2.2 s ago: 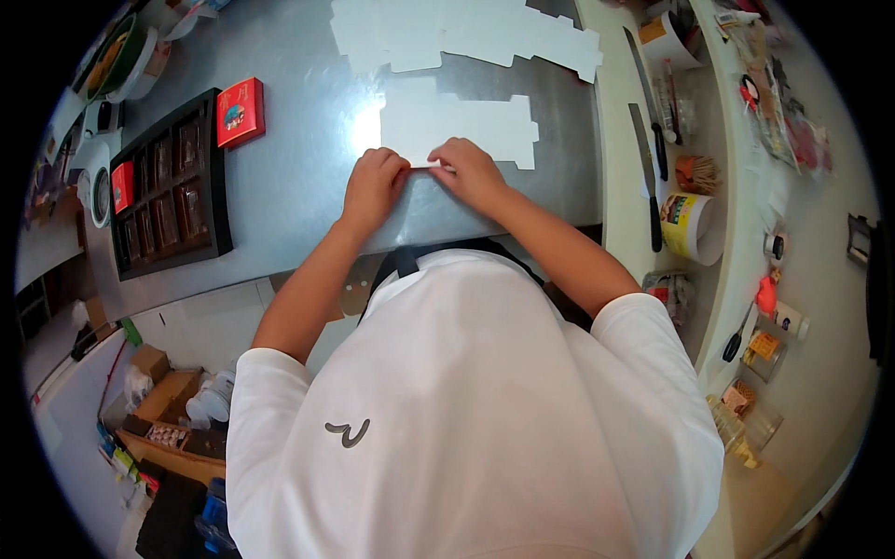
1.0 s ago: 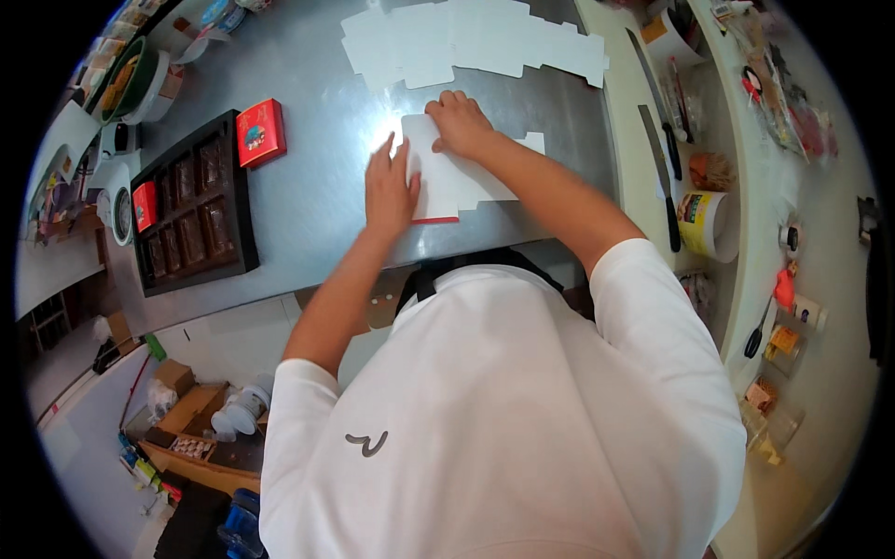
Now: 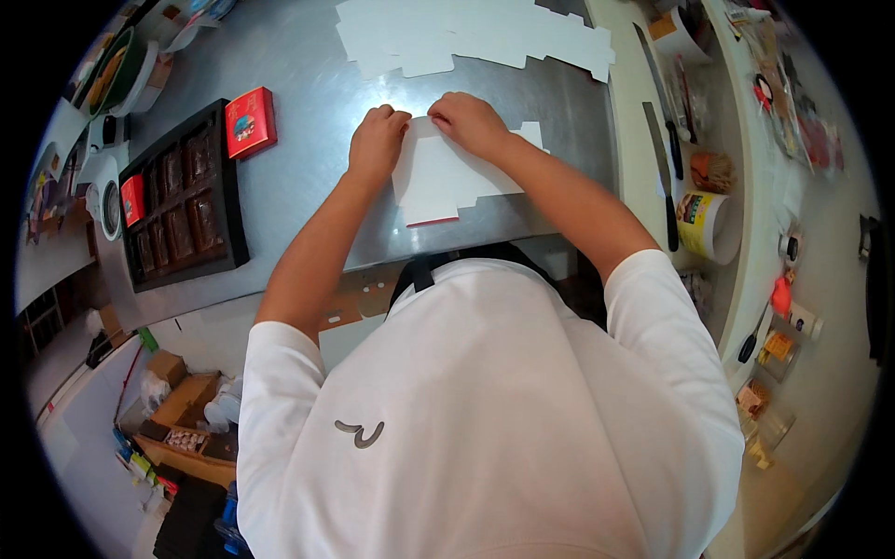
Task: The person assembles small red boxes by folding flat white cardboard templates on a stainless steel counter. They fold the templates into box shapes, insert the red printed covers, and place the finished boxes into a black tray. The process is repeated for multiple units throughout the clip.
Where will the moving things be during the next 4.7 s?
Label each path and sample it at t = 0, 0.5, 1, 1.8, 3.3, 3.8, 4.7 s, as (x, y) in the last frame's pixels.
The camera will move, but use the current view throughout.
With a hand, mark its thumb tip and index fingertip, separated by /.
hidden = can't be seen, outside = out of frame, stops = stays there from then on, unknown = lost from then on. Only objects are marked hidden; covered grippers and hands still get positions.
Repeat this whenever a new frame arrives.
red and white cardboard box template: (456, 170) (457, 176) (448, 174) (448, 195) (459, 151) (433, 152) (440, 152)
left hand: (402, 131)/(406, 126) (411, 155)/(413, 133) (382, 177)/(374, 174) (407, 206)/(398, 191) (459, 184)/(446, 140) (464, 188)/(448, 141) (496, 172)/(492, 130)
right hand: (438, 121)/(437, 120) (443, 145)/(441, 134) (458, 120)/(458, 111) (425, 159)/(405, 144) (491, 126)/(464, 140) (440, 166)/(456, 140) (500, 161)/(518, 137)

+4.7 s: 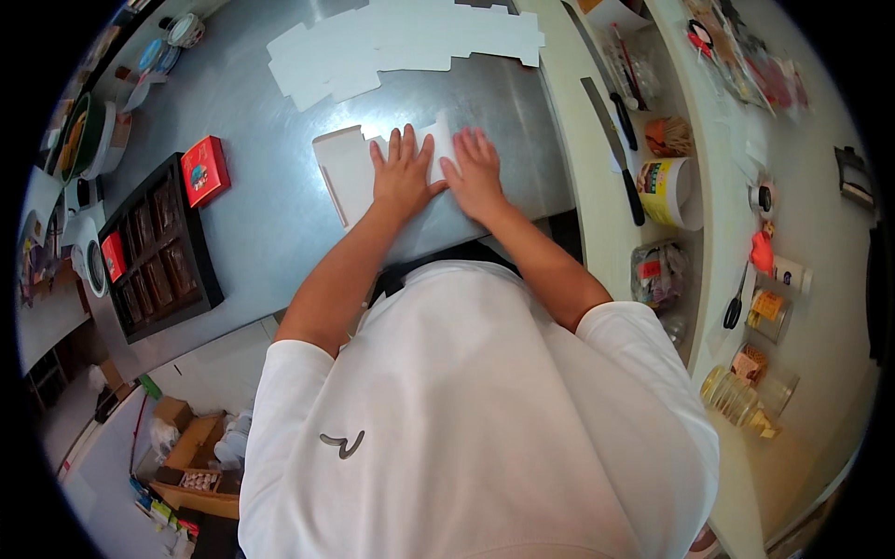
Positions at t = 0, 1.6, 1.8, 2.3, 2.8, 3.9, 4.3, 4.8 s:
red and white cardboard box template: (380, 168) (395, 167) (418, 164) (417, 155) (411, 142) (397, 144) stops
left hand: (439, 177)/(428, 136) (433, 162)/(418, 123) (406, 156)/(393, 134) (373, 154)/(370, 150) (364, 149)/(366, 142) (314, 129)/(303, 109) (290, 91)/(296, 79) (305, 87)/(312, 63)
right hand: (440, 165)/(455, 138) (459, 146)/(461, 132) (469, 133)/(467, 123) (456, 157)/(457, 148) (457, 135)/(470, 108) (436, 166)/(441, 164) (450, 85)/(441, 47) (470, 66)/(462, 41)

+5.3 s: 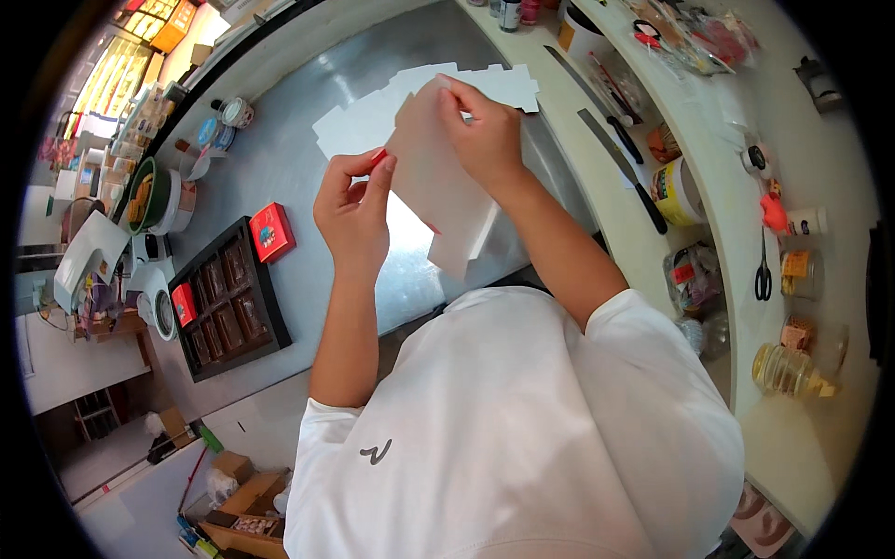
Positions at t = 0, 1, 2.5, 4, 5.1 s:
red and white cardboard box template: (439, 179) (443, 220) (370, 204) (379, 197) (378, 198)
left hand: (383, 159)/(378, 155) (404, 163)/(409, 147) (329, 200)/(354, 179) (366, 182)/(346, 172) (367, 183)/(337, 170)
right hand: (446, 102)/(442, 82) (451, 141)/(455, 139) (399, 206)/(378, 150) (402, 220)/(377, 161) (413, 222)/(385, 146)

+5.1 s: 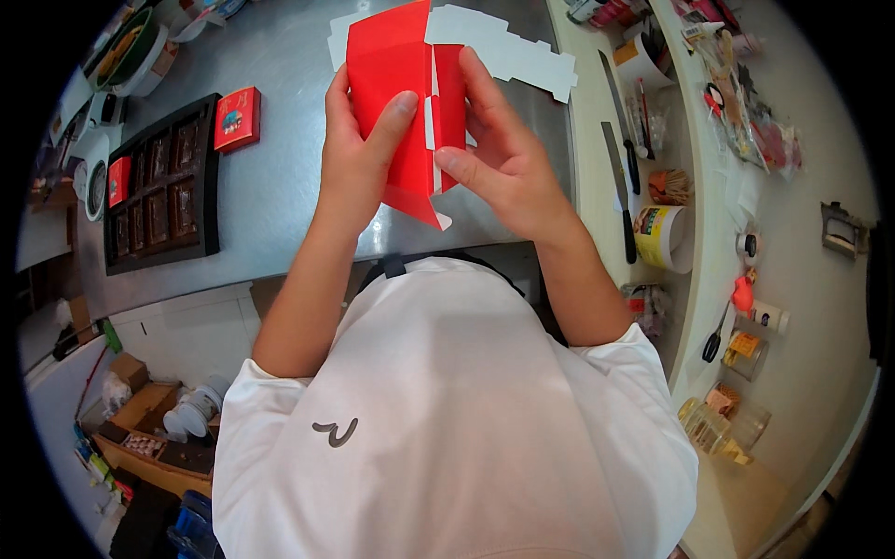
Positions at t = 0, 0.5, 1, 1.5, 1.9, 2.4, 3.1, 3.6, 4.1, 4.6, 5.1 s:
red and white cardboard box template: (408, 115) (420, 121) (447, 125) (450, 112) (461, 112) (438, 104) (435, 151) (446, 156) (389, 96) (470, 140) (505, 212)
left hand: (409, 91)/(363, 66) (429, 106)/(365, 68) (450, 116)/(388, 70) (454, 109)/(394, 59) (441, 100)/(415, 63) (428, 101)/(406, 70) (414, 136)/(409, 85) (421, 128)/(405, 60) (324, 75)/(310, 61) (378, 106)/(342, 50) (443, 164)/(434, 102)
right hand: (444, 159)/(452, 61) (454, 149)/(476, 63) (475, 124)/(451, 80) (478, 122)/(458, 70) (456, 146)/(479, 63) (462, 124)/(535, 31) (452, 109)/(423, 82) (470, 115)/(451, 83) (490, 118)/(501, 60) (515, 112)/(507, 74) (519, 125)/(509, 83)

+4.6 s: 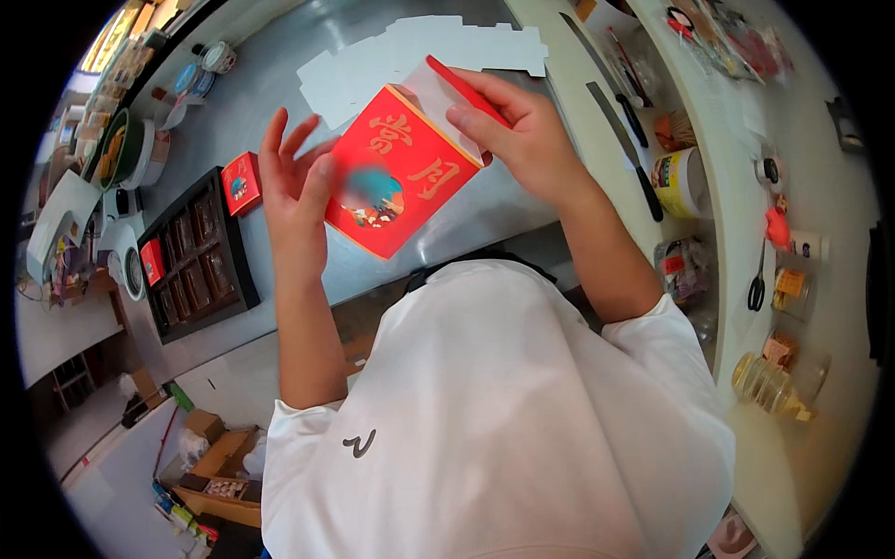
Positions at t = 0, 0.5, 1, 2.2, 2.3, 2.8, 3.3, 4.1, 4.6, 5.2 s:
red and white cardboard box template: (403, 165) (446, 218) (428, 202) (418, 201) (412, 200) (360, 219) (253, 226) (244, 170) stops
red and white cardboard box template: hidden hidden hidden (431, 59) (431, 59) (431, 59) (429, 54) (408, 89) (401, 147) (415, 151)
small red printed box: (242, 183) (242, 183) (242, 183) (242, 183) (242, 183) (242, 183) (248, 172) (242, 124) stops
left hand: (330, 156)/(289, 115) (398, 190)/(380, 133) (405, 191)/(348, 140) (403, 186)/(382, 150) (399, 183)/(378, 147) (345, 241)/(335, 236) (251, 264)/(250, 263) (355, 160)/(363, 158) (383, 189)/(382, 183) (392, 197)/(383, 180)
right hand: (452, 116)/(439, 80) (457, 128)/(440, 89) (460, 167)/(447, 98) (452, 168)/(428, 141) (444, 165)/(421, 139) (378, 187)/(378, 181) (423, 114)/(429, 83) (437, 138)/(434, 128) (439, 214)/(418, 188) (422, 190)/(420, 175)

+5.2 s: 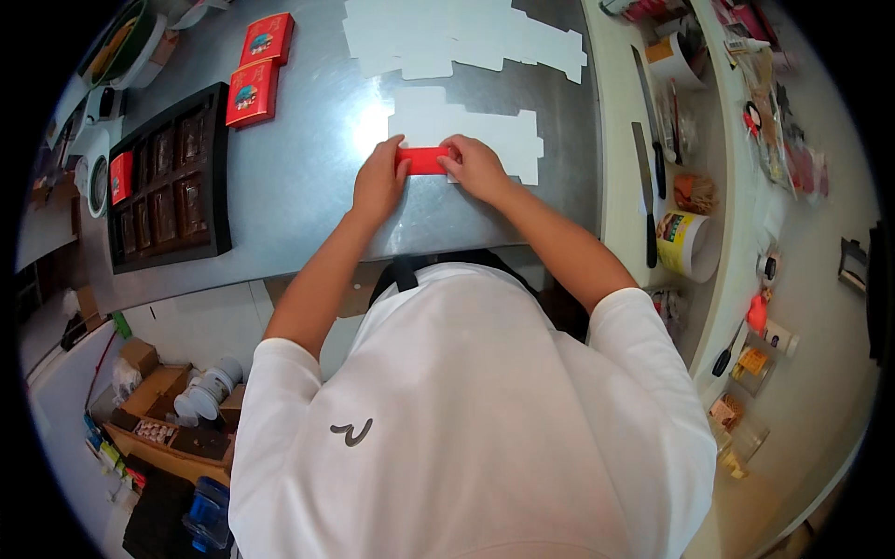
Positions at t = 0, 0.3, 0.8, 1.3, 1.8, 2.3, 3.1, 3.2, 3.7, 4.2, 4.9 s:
red and white cardboard box template: (461, 134) (463, 133) (461, 143) (455, 133) (448, 147) (466, 150) (463, 160) (463, 160) (436, 176) (435, 191) (447, 180)
left hand: (408, 169)/(403, 148) (410, 166)/(404, 136) (415, 198)/(414, 193) (433, 229)/(425, 186) (403, 138)/(402, 103) (416, 170)/(412, 140) (418, 156)/(417, 129) (417, 156)/(416, 128) (376, 177)/(368, 173) (375, 176)/(372, 173) (428, 212)/(411, 182)
right hand: (441, 170)/(443, 154) (436, 167)/(442, 145) (441, 199)/(445, 194) (433, 159)/(444, 135) (424, 118)/(425, 102) (430, 168)/(427, 141) (442, 146)/(432, 128) (441, 145)/(433, 128) (448, 122)/(445, 113) (401, 141)/(398, 141) (499, 154)/(506, 122)

